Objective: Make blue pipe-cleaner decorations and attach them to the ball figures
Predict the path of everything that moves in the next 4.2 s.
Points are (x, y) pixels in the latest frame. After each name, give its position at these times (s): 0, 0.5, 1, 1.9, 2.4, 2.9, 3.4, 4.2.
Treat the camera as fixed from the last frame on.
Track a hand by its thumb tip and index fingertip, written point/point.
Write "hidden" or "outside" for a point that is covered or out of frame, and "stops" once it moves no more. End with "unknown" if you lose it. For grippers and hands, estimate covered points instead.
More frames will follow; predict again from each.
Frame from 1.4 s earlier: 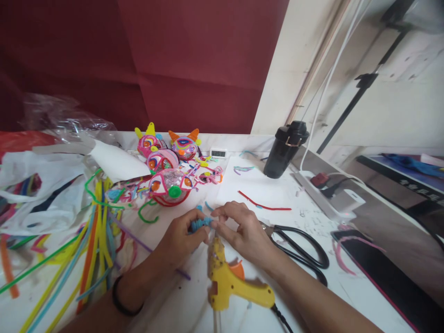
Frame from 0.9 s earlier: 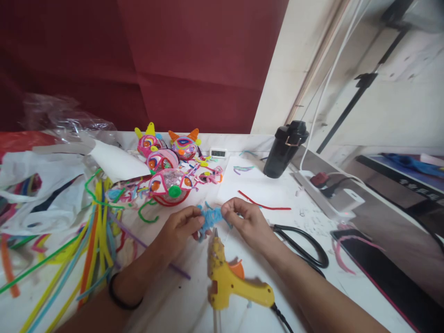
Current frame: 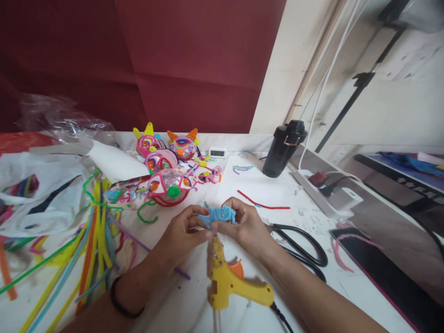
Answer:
blue zigzag pipe-cleaner piece with loose ends: (219, 216) (225, 208) (226, 209) (226, 216) (222, 219) (222, 220) (221, 224) (219, 226)
left hand: (213, 233)/(206, 216) (209, 224)/(213, 224) (205, 226)/(209, 225) (209, 227)/(194, 248) (203, 229)/(190, 248) (196, 226)/(187, 247) (201, 244)/(206, 239) (201, 234)/(195, 251)
right hand: (210, 228)/(223, 219) (219, 217)/(224, 219) (216, 219)/(223, 214) (216, 222)/(220, 214) (216, 224)/(217, 220) (215, 226)/(216, 217) (212, 232)/(212, 226) (209, 234)/(210, 221)

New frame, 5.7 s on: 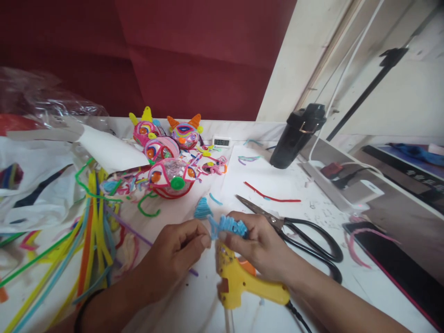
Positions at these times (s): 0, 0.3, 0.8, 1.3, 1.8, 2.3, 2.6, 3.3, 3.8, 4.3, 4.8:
blue zigzag pipe-cleaner piece with loose ends: (230, 227) (230, 228) (225, 239) (230, 239) (218, 238) (216, 239) (223, 244) (251, 199) (253, 185) (248, 184) (248, 185)
blue fan-shaped pipe-cleaner piece: (202, 208) (202, 208) (202, 208) (202, 208) (202, 208) (202, 208) (202, 208) (204, 214) (206, 216) stops
left hand: (211, 237)/(202, 255) (211, 237)/(206, 250) (208, 233)/(209, 239) (208, 237)/(212, 239) (209, 237)/(209, 252) (209, 239)/(211, 251) (207, 243)/(214, 244) (200, 221)/(206, 209) (198, 215)/(213, 208) (202, 216)/(212, 209) (198, 220)/(209, 209)
right hand: (222, 235)/(229, 245) (223, 236)/(229, 248) (227, 243)/(215, 229) (224, 238)/(218, 239) (217, 243)/(217, 233) (225, 238)/(219, 242) (229, 240)/(223, 244) (258, 183)/(256, 190) (261, 182)/(264, 178) (253, 187)/(253, 183) (248, 192)/(245, 190)

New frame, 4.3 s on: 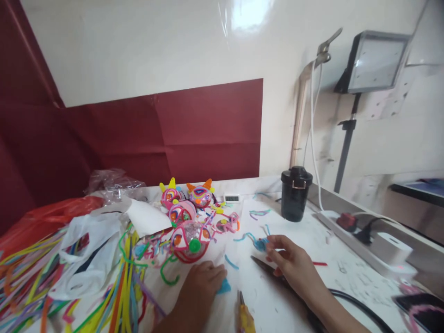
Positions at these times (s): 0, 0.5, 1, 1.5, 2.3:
blue fan-shaped pipe-cleaner piece: (224, 286) (224, 286) (224, 288) (218, 286) (209, 273)
left hand: (222, 283)/(232, 274) (219, 288)/(228, 274) (226, 296)/(227, 278) (216, 290)/(224, 272) (206, 262)/(209, 269)
right hand: (266, 247)/(267, 242) (262, 253)/(262, 250) (260, 262)/(260, 262) (243, 282)/(242, 287) (221, 278)/(226, 286)

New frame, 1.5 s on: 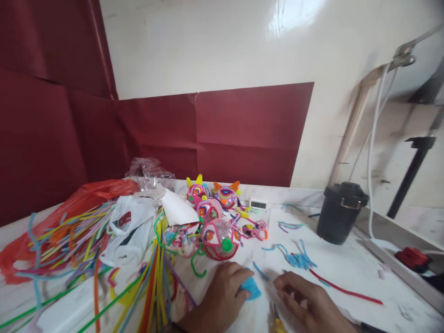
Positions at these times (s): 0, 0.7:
blue fan-shaped pipe-cleaner piece: (250, 289) (246, 273)
left hand: (245, 292)/(256, 276) (241, 261)/(242, 269)
right hand: (279, 292)/(277, 297) (258, 282)/(262, 291)

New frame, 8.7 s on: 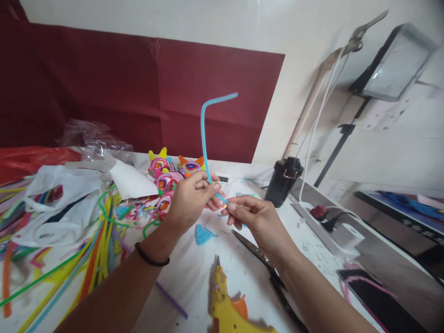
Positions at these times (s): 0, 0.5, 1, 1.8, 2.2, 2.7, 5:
long blue pipe cleaner: (205, 153) (193, 146) (242, 142) (207, 165) (208, 159) (219, 148) hidden
left hand: (224, 186)/(220, 182) (208, 185)/(204, 182) (220, 197)/(222, 196) (219, 194)/(219, 189) (218, 193)/(218, 187) (220, 197)/(223, 186) unknown
right hand: (228, 205)/(226, 207) (208, 209)/(209, 214) (218, 215)/(218, 222) (226, 220)/(220, 217) stops

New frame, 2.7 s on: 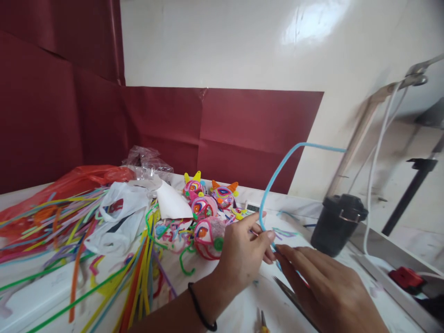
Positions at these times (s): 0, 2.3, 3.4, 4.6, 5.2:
long blue pipe cleaner: (272, 179) hidden (282, 222) (257, 196) (269, 210)

